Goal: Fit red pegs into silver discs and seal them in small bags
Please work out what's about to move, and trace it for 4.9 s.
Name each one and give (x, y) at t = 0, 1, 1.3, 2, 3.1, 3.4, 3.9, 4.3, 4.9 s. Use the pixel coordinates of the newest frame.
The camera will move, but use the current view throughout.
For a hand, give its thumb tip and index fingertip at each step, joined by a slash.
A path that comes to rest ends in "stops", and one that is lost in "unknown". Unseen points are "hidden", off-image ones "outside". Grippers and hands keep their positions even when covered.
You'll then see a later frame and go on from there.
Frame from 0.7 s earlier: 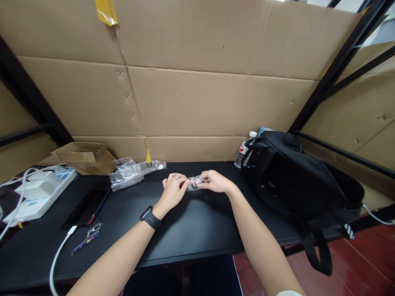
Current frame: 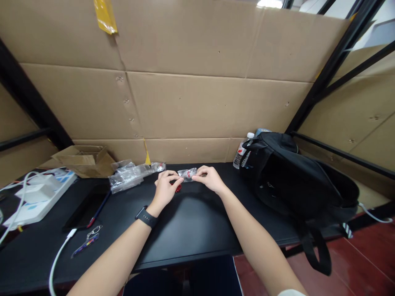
small clear bag of silver discs: (187, 173) (170, 171) (171, 173) (174, 168) stops
silver disc: hidden hidden hidden (204, 178) (205, 178) (204, 178) (187, 171) (185, 175) (183, 178)
small red peg: hidden hidden hidden hidden (174, 196) (173, 187) (176, 174) (184, 177) (183, 178)
left hand: (182, 179)/(182, 180) (165, 174)/(164, 177) (166, 174)/(163, 171) (174, 176)/(175, 174) (168, 197)/(170, 197) (170, 188)/(172, 188) (174, 176)/(176, 177) (182, 179)/(184, 181) (181, 180)/(184, 181)
right hand: (192, 178)/(195, 179) (197, 173)/(195, 173) (200, 172)/(198, 170) (204, 179)/(202, 172) (206, 184)/(204, 176) (206, 180)/(204, 173) (184, 178)/(188, 170) (184, 185)/(185, 175) (182, 186)/(183, 178)

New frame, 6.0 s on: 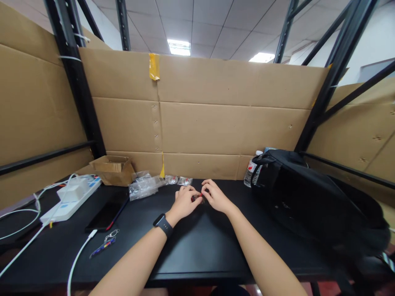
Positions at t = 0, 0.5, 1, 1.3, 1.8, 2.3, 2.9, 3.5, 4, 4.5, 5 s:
silver disc: (202, 196) (201, 206) stops
small red peg: (201, 196) (203, 204) stops
small red peg: hidden hidden hidden hidden hidden hidden hidden hidden hidden (194, 206) (195, 195)
left hand: (202, 199)/(202, 199) (158, 185)/(157, 183) (191, 188)/(193, 187) (191, 196)/(196, 188) (187, 193)/(187, 193) (187, 186)/(189, 181) (158, 176)/(159, 172) (154, 178)/(152, 183) (190, 206)/(190, 205) (193, 207)/(195, 207) (194, 197)/(193, 199)
right hand: (204, 193)/(202, 194) (204, 198)/(204, 198) (212, 195)/(211, 191) (215, 199)/(212, 193) (215, 199)/(213, 194) (215, 199)/(212, 194) (215, 199)/(212, 194) (215, 199)/(212, 194) (215, 198)/(213, 192) (215, 198)/(213, 192) (211, 193)/(209, 186)

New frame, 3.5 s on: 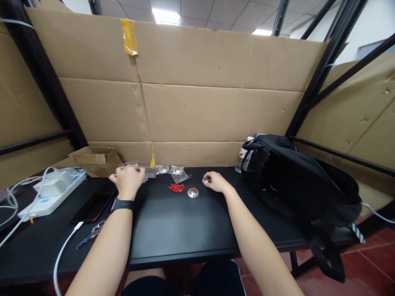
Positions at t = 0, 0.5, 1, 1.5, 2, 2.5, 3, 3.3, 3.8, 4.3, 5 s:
silver disc: (193, 192) (193, 192) (193, 192) (193, 192) (193, 192) (193, 192) (193, 192) (193, 192) (193, 192) (193, 193) (189, 179)
silver disc: (206, 180) (206, 180) (205, 179) (202, 175) (190, 174) (187, 176) (187, 176) (188, 177) (186, 180) (185, 183) (186, 179)
small red peg: (194, 191) (194, 191) (194, 191) (194, 191) (194, 191) (194, 191) (194, 191) (194, 191) (194, 191) (194, 191) (192, 179)
small red peg: hidden hidden (185, 192) (186, 182) (186, 176) (185, 175) (186, 176) (187, 177) (188, 180) (184, 182) (184, 179)
left hand: (142, 168)/(142, 172) (181, 193)/(182, 192) (184, 193)/(186, 194) (184, 184)/(184, 186) (184, 177)/(185, 177) (185, 177)/(186, 176) (185, 177)/(187, 177) (187, 177)/(187, 178) (187, 181)/(188, 178) (186, 182)/(187, 183) (184, 178)/(184, 179)
right hand: (207, 185)/(204, 180) (207, 184)/(205, 178) (206, 184)/(204, 178) (202, 180)/(201, 173) (192, 182)/(192, 170) (188, 184)/(191, 176) (188, 183)/(191, 178) (189, 180)/(189, 179) (189, 182)/(190, 183) (195, 193)/(192, 185) (190, 179)/(192, 179)

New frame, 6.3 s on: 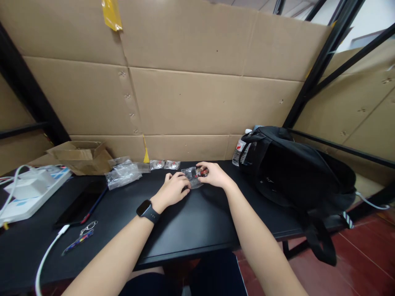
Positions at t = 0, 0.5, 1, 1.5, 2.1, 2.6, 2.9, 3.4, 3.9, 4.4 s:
small clear zip bag: (192, 178) (194, 181) (192, 180) (193, 184) (191, 180) (193, 177) (193, 178) (191, 178) (193, 178) (186, 165)
silver disc: (202, 171) (201, 186) (196, 184) (194, 182) (191, 180) (193, 179) (194, 181) (192, 178) hidden hidden
silver disc: (200, 171) (200, 186) (195, 184) (193, 182) (190, 180) (191, 179) (193, 181) (190, 178) hidden hidden
left hand: (189, 189)/(190, 190) (191, 198)/(198, 193) (190, 198)/(198, 194) (187, 196)/(193, 194) (185, 183)/(185, 185) (183, 179)/(186, 175) (187, 184)/(189, 181) (184, 176)/(185, 178) (192, 189)/(195, 179) (182, 169)/(188, 166)
right hand: (201, 179)/(196, 168) (206, 192)/(206, 187) (202, 187)/(197, 182) (192, 182)/(191, 175) (198, 181)/(196, 181) (202, 180)/(197, 170) (201, 181)/(196, 180) (196, 174)/(195, 177) (195, 174)/(195, 175) (202, 178)/(200, 169)

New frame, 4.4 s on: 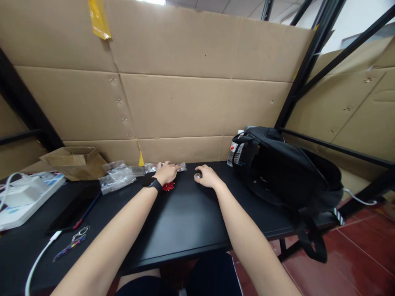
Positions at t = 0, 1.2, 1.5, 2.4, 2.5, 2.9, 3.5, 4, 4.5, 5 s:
silver disc: (197, 175) (186, 170) (180, 170) (180, 173) (179, 173) (181, 172) (181, 179) (187, 195) stops
silver disc: hidden hidden hidden hidden hidden hidden hidden (197, 176) (198, 177) (186, 172)
small red peg: hidden (173, 172) (177, 173) (177, 172) (177, 173) (180, 173) (184, 178) (188, 193) stops
left hand: (176, 171)/(182, 168) (175, 173)/(176, 173) (178, 174)/(180, 174) (178, 173)/(180, 175) (178, 173)/(179, 174) (181, 174)/(181, 174) (176, 174)/(179, 171) (173, 189)/(173, 188) (175, 177)/(175, 179) (176, 174)/(177, 169)
right hand: (196, 179)/(195, 171) (186, 178)/(186, 167) (183, 179)/(183, 167) (182, 176)/(183, 174) (182, 175)/(182, 174) (182, 175)/(182, 178) (187, 175)/(186, 178) (196, 181)/(193, 175) (199, 181)/(196, 176) (187, 178)/(185, 170)

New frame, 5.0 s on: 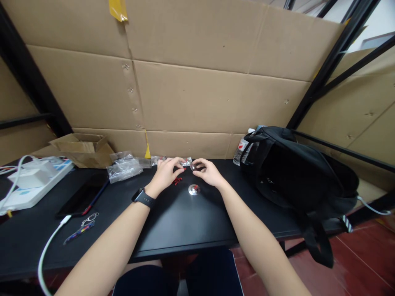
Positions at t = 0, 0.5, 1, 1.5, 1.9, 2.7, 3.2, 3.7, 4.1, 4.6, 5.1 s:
silver disc: (194, 190) (194, 190) (194, 190) (194, 190) (194, 190) (194, 190) (194, 190) (194, 190) (194, 190) (194, 188) (189, 169)
silver disc: (193, 167) (187, 166) (186, 168) (186, 168) (186, 167) (188, 167) (189, 167) (191, 174) (186, 174) (185, 171) (187, 169)
small red peg: (197, 189) (197, 189) (197, 189) (197, 189) (197, 189) (197, 189) (197, 189) (197, 189) (197, 189) (196, 184) (192, 170)
left hand: (184, 169)/(185, 163) (184, 168)/(186, 162) (183, 169)/(188, 165) (184, 169)/(188, 165) (184, 168)/(186, 163) (186, 167)/(187, 168) (186, 167)/(187, 167) (191, 174)/(190, 173) (190, 174)/(191, 173) (184, 169)/(185, 172) (187, 169)/(188, 170)
right hand: (194, 173)/(193, 165) (187, 176)/(191, 167) (187, 176)/(190, 168) (188, 176)/(191, 167) (188, 177)/(191, 167) (189, 173)/(192, 164) (190, 168)/(189, 167) (192, 170)/(192, 172) (191, 170)/(191, 173) (197, 187)/(196, 188) (190, 169)/(192, 170)

